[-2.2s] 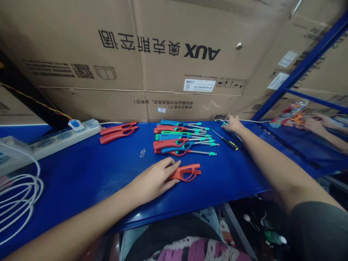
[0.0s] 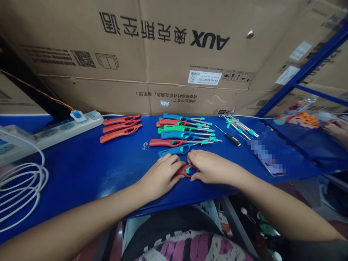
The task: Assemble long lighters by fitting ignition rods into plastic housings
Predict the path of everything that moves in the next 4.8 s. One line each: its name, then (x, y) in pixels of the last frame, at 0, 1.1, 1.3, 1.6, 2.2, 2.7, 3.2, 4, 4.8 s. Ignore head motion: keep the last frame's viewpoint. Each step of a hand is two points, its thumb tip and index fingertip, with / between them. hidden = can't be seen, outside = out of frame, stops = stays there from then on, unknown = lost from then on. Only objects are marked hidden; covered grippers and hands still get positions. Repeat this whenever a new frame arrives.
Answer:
red lighter housing: (182, 171) (182, 159) (179, 149) (164, 141) (177, 162) (166, 144) (172, 153) (183, 166) (167, 158)
metal ignition rod with green tip: hidden (204, 161) (200, 160) (211, 161) (212, 158) (217, 140) (196, 168) hidden (248, 126)
left hand: (183, 175)/(188, 168) (185, 163)/(184, 154) (182, 158)/(181, 150) (170, 149)/(172, 150) (178, 166)/(172, 168) (176, 151)/(172, 151) (184, 165)/(181, 156) (178, 174)/(191, 157) (161, 163)/(166, 157)
right hand: (192, 180)/(192, 168) (196, 163)/(200, 165) (196, 160)/(197, 164) (198, 160)/(196, 165) (199, 159)/(199, 161) (215, 144)/(216, 149) (194, 165)/(192, 166) unknown

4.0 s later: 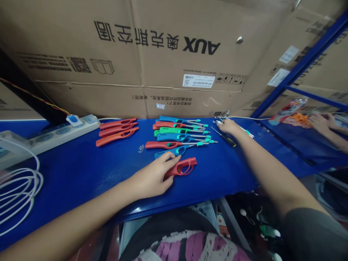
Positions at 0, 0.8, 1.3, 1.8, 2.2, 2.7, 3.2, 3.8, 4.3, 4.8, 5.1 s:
red lighter housing: (178, 168) (162, 160) (120, 123) (118, 126) stops
red lighter housing: (162, 145) (162, 145) (162, 145) (164, 144) (171, 151) (182, 170) (178, 171) (184, 166) (178, 156) (172, 162) (177, 170)
metal ignition rod with green tip: (195, 144) hidden hidden hidden (198, 144) (215, 165) (212, 170) (206, 163) (199, 164) (206, 163) (207, 164)
left hand: (174, 176)/(186, 159) (156, 165)/(162, 159) (123, 123)/(121, 120) (145, 156)/(150, 137) (156, 160)/(161, 145) (176, 175)/(181, 167) (175, 177)/(181, 169) (179, 172)/(181, 165) (175, 164)/(177, 156) (170, 168)/(171, 159) (173, 173)/(174, 171)

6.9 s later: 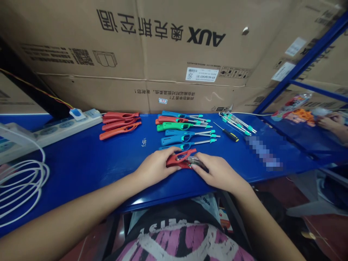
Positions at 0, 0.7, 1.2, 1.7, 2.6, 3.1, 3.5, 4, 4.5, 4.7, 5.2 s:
red lighter housing: (179, 158) (181, 163) (181, 163) (124, 119) (120, 119) stops
blue lighter housing: (176, 147) (176, 147) (178, 145) (176, 147) (185, 166) (183, 169) (179, 167) (181, 162) (170, 144) (165, 148) (175, 159)
metal ignition rod with green tip: (198, 162) (228, 116) (243, 122) hidden hidden hidden hidden hidden hidden hidden hidden
metal ignition rod with green tip: (204, 142) (204, 142) hidden hidden (214, 162) (215, 163) (210, 161) (204, 159) (199, 158) (204, 158) (207, 153)
left hand: (180, 168)/(183, 152) (178, 173)/(183, 155) (175, 168)/(183, 158) (129, 124)/(128, 119) (178, 178)/(182, 161) (179, 173)/(183, 165) (180, 173)/(182, 162) (184, 167)/(184, 160) (176, 152)/(176, 145) (175, 155)/(172, 149) (177, 165)/(176, 164)
right hand: (193, 166)/(196, 166) (223, 117)/(225, 116) (189, 142)/(187, 138) (191, 139)/(184, 135) (196, 173)/(192, 161) (191, 173)/(190, 163) (186, 174)/(188, 163) (198, 161)/(198, 159) (198, 159)/(196, 160) (198, 158)/(194, 158) (193, 153)/(191, 153)

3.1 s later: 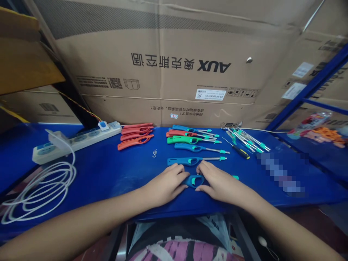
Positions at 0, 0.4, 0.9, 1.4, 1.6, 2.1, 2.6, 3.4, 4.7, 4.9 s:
blue lighter housing: (190, 181) (187, 180) (190, 174) (181, 157) (176, 160) (184, 171) (176, 160) (177, 159) (199, 186) (202, 188)
metal ignition rod with green tip: (223, 179) (218, 177) (212, 174) (207, 172) (213, 173) (215, 168) (215, 154) (195, 174) (245, 136) (251, 140)
left hand: (187, 187)/(191, 178) (188, 187)/(190, 175) (191, 181)/(192, 173) (185, 165)/(184, 158) (184, 168)/(181, 161) (185, 178)/(184, 177) (183, 166)/(178, 166) (186, 173)/(190, 165) (190, 196)/(200, 178) (193, 196)/(201, 181)
right hand: (198, 189)/(198, 177) (194, 189)/(196, 177) (206, 176)/(206, 174) (206, 174)/(204, 175) (206, 173)/(202, 172) (201, 167)/(200, 167) (217, 154)/(217, 160) (189, 182)/(192, 170) (221, 131)/(224, 123) (201, 149)/(200, 144)

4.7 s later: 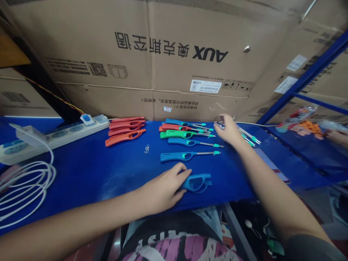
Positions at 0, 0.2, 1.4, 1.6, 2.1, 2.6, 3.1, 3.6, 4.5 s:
blue lighter housing: (193, 183) (196, 184) (126, 125) (122, 132) stops
blue lighter housing: (177, 157) (177, 157) (188, 173) (183, 172) (184, 171) (178, 156) (171, 158) (165, 152) (171, 156)
metal ignition rod with green tip: (239, 130) (245, 134) hidden hidden hidden hidden hidden hidden hidden
metal ignition rod with green tip: (207, 153) hidden hidden hidden (205, 170) (198, 169) (200, 166) (213, 153) (192, 177)
left hand: (184, 192)/(194, 173) (187, 191)/(195, 176) (129, 134)/(130, 126) (155, 146)/(157, 140) (182, 178)/(184, 167) (181, 162)/(179, 151) (176, 164)/(174, 160) (171, 158)/(165, 159) (174, 164)/(177, 159)
right hand: (215, 125)/(218, 117) (195, 143)/(194, 138) (195, 180)/(196, 170) (193, 182)/(193, 171) (194, 173)/(197, 168) (197, 168)/(197, 171) (199, 166)/(198, 167) (215, 153)/(213, 159) (185, 178)/(190, 175)

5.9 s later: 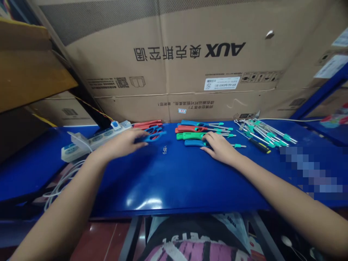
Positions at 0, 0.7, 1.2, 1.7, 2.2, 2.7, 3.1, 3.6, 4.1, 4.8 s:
blue lighter housing: (148, 138) (145, 144) stops
blue lighter housing: (197, 144) (200, 145) (197, 162) (200, 173) (198, 173) (198, 170) (200, 164) (187, 145) (195, 167) (194, 166)
metal ignition rod with green tip: (232, 146) hidden hidden hidden hidden hidden (222, 163) (217, 169) (219, 168) (217, 161)
left hand: (149, 145)/(152, 139) (145, 149)/(147, 144) (162, 156)/(165, 146) (196, 177)/(199, 169) (199, 179)/(199, 170) (199, 176)/(198, 167) (199, 168)/(197, 163) (188, 153)/(187, 146) (196, 174)/(194, 171) (193, 170)/(194, 167)
right hand: (201, 148)/(201, 143) (206, 152)/(209, 146) (206, 170)/(206, 159) (208, 182)/(207, 171) (205, 183)/(206, 172) (204, 179)/(205, 167) (210, 164)/(212, 165) (214, 171)/(215, 166) (217, 171)/(215, 167) (215, 163)/(215, 166)

